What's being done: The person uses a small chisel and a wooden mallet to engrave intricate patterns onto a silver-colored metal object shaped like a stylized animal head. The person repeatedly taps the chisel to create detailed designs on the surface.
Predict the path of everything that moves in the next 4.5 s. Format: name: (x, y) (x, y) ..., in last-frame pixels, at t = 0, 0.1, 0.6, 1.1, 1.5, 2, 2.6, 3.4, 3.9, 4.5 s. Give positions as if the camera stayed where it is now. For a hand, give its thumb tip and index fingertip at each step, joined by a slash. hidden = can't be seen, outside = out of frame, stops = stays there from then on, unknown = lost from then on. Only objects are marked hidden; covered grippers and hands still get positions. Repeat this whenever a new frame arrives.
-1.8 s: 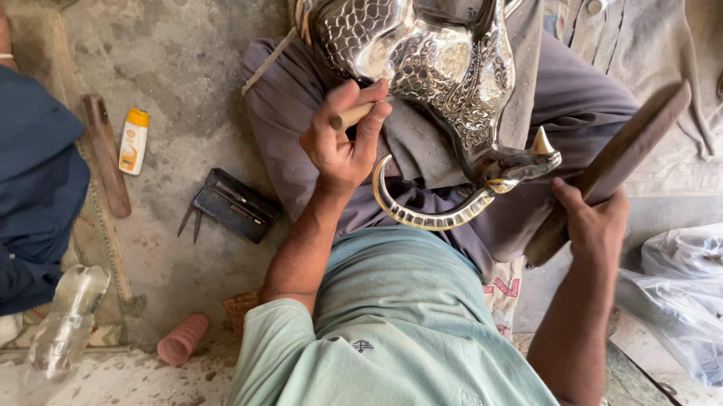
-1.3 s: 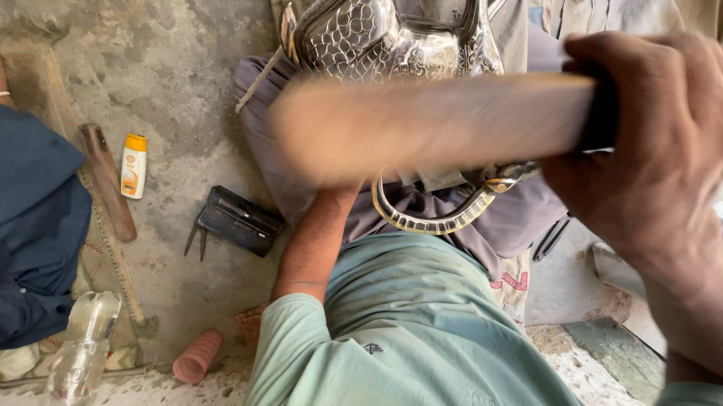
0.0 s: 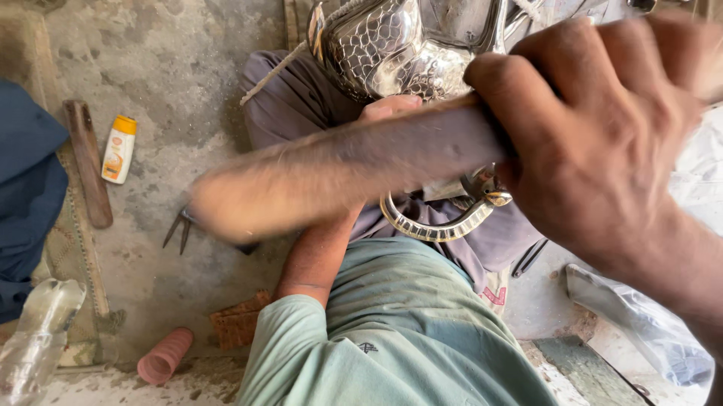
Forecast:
flat wooden mallet stick: (435, 144) (443, 133) (440, 147) (429, 162) (442, 163) (491, 132) (465, 159) (487, 139) (487, 156) (471, 155)
left hand: (410, 123)/(403, 102) (409, 120)/(404, 100) (417, 120)/(411, 102) (415, 112)/(405, 97) (412, 110)/(410, 92) (422, 119)/(414, 103) (416, 123)/(405, 112) (391, 124)/(385, 117) (415, 111)/(403, 102) (418, 118)/(406, 101)
right hand: (500, 94)/(537, 89) (504, 93)/(542, 89) (509, 99)/(541, 93) (514, 97)/(536, 75) (533, 100)/(538, 87) (533, 102)/(561, 96) (524, 102)/(535, 87) (548, 145)/(577, 85) (545, 151)/(552, 78) (530, 115)/(547, 92)

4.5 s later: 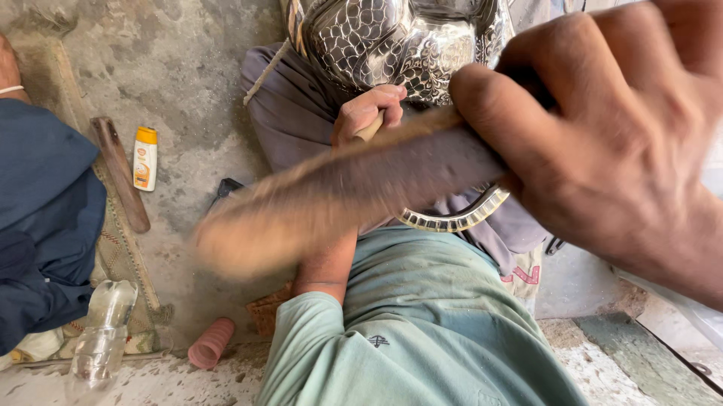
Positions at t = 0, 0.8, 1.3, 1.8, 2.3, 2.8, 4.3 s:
small wooden-handled chisel: (369, 127) (368, 124) (223, 173) (337, 98) (416, 2) (502, 21) (475, 16)
flat wooden mallet stick: (441, 160) (446, 170) (655, 80) (662, 104) (656, 103) (696, 83) (705, 29)
left hand: (402, 115)/(386, 98) (393, 104)/(376, 99) (240, 161)/(220, 160) (368, 100)/(346, 83) (454, 32)/outside (490, 51)/outside (480, 45)/outside
right hand: (501, 111)/(514, 86) (518, 117)/(532, 95) (589, 154)/(621, 130) (590, 150)/(603, 145) (591, 149)/(607, 141) (630, 122)/(675, 85) (688, 69)/(708, 43)

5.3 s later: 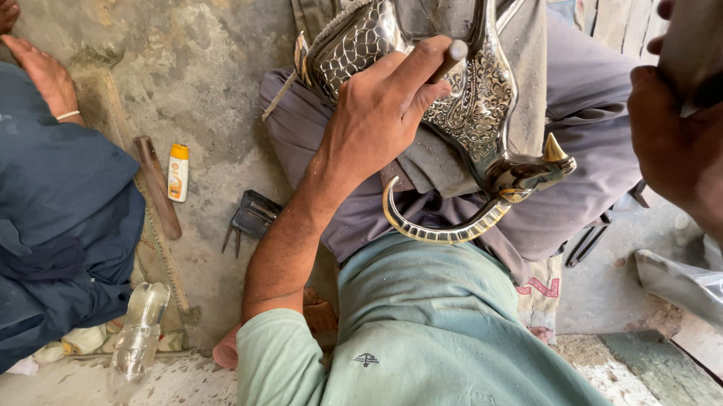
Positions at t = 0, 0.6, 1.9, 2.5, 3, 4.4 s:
small wooden-handled chisel: (447, 63) (453, 59) (384, 69) (370, 68) (372, 66) (385, 73)
flat wooden mallet stick: (692, 56) (664, 42) (693, 29) (593, 19) (527, 13) (541, 20)
left hand: (450, 86)/(449, 39) (451, 84)/(451, 41) (409, 84)/(389, 59) (396, 84)/(374, 61) (401, 78)/(383, 81) (405, 79)/(388, 77)
right hand: (682, 93)/(687, 94) (682, 100)/(682, 116) (666, 86)/(665, 123) (663, 82)/(669, 111) (645, 72)/(657, 94) (636, 75)/(669, 68)

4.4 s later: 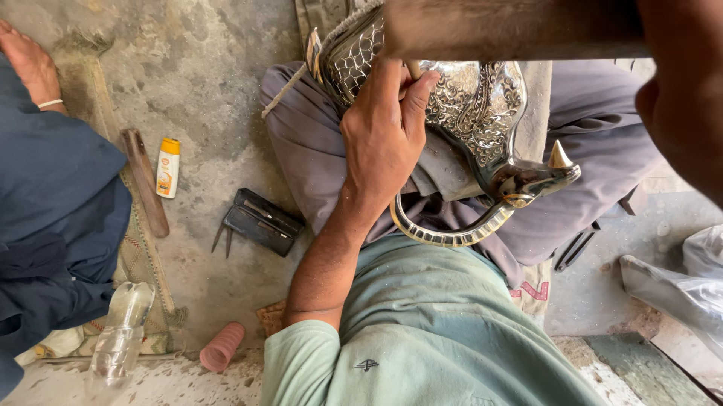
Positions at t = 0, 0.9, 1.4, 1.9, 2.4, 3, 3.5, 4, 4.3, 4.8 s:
small wooden-handled chisel: (413, 69) (379, 96) (407, 76) (439, 52) (502, 107) (512, 110) (509, 112) (515, 116) (514, 121) (507, 103)
flat wooden mallet stick: (554, 28) (514, 28) (369, 60) (681, 76) (603, 178) (547, 175) (599, 182) (551, 178) (551, 194) (535, 167)
left hand: (435, 76)/(415, 73) (406, 88)/(385, 90) (411, 90)/(394, 90) (446, 84)/(442, 28) (466, 89)/(506, 82) (472, 92)/(507, 84) (473, 95)/(511, 84) (476, 91)/(510, 87) (477, 90)/(509, 89) (473, 93)/(509, 81)
right hand: (641, 86)/(674, 80) (612, 96)/(656, 71) (574, 103)/(617, 65) (601, 120)/(659, 63) (540, 248)/(593, 211) (512, 242)/(574, 206) (521, 243)/(580, 209) (510, 244)/(572, 211) (514, 253)/(573, 210) (515, 238)/(566, 191)

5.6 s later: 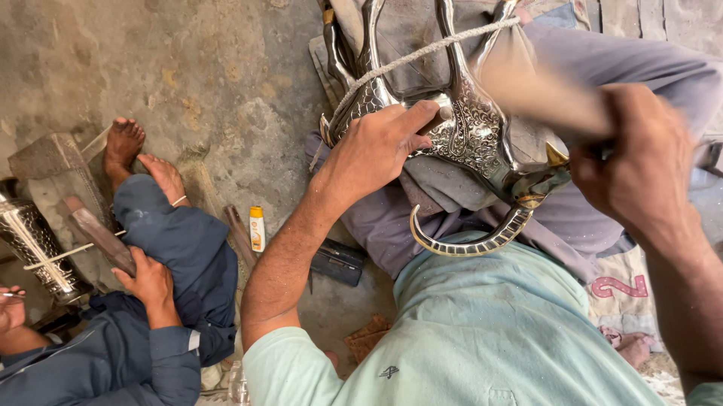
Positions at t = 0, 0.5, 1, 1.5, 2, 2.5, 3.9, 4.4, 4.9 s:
small wooden-handled chisel: (438, 116) (442, 119) (441, 121) (444, 122) (437, 124) (410, 134) (421, 137) (419, 143) (417, 149)
flat wooden mallet stick: (565, 104) (566, 102) (545, 112) (552, 108) (549, 108) (562, 106) (554, 93) (544, 111) (540, 116)
left hand: (424, 139)/(434, 106) (430, 141)/(435, 111) (429, 144)/(438, 112) (425, 142)/(439, 112) (428, 143)/(435, 109) (422, 149)/(413, 120) (426, 150)/(422, 123) (423, 150)/(423, 122) (418, 158)/(416, 134)
right hand: (588, 135)/(610, 102) (578, 128)/(592, 101) (569, 131)/(580, 95) (574, 127)/(587, 104) (580, 139)/(584, 116) (584, 132)/(591, 108) (561, 107)/(566, 80) (558, 113)/(566, 87) (557, 130)/(563, 100)

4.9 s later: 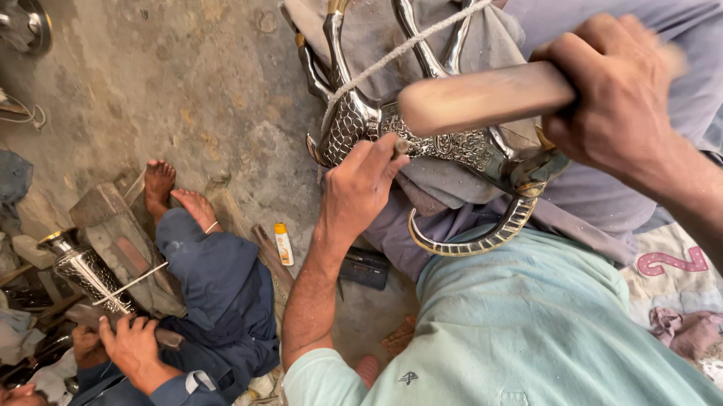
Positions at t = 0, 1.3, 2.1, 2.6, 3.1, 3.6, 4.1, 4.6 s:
small wooden-handled chisel: (400, 149) (341, 214) (403, 143) (414, 148) (420, 149) (416, 158) (425, 149) (428, 142)
flat wooden mallet stick: (531, 90) (640, 97) (566, 133) (549, 163) (601, 136) (552, 164) (561, 134) (569, 120)
left hand: (403, 158)/(395, 135) (352, 211)/(339, 205) (407, 149)/(403, 126) (405, 150)/(415, 135) (407, 152)/(418, 138) (403, 153)/(422, 138) (398, 151)/(425, 135) (402, 144)/(426, 128)
right hand: (553, 102)/(551, 70) (604, 137)/(629, 128) (580, 182)/(605, 125) (567, 169)/(576, 127) (552, 163)/(566, 138) (568, 159)/(578, 136) (576, 159)/(572, 122) (581, 162)/(575, 121)

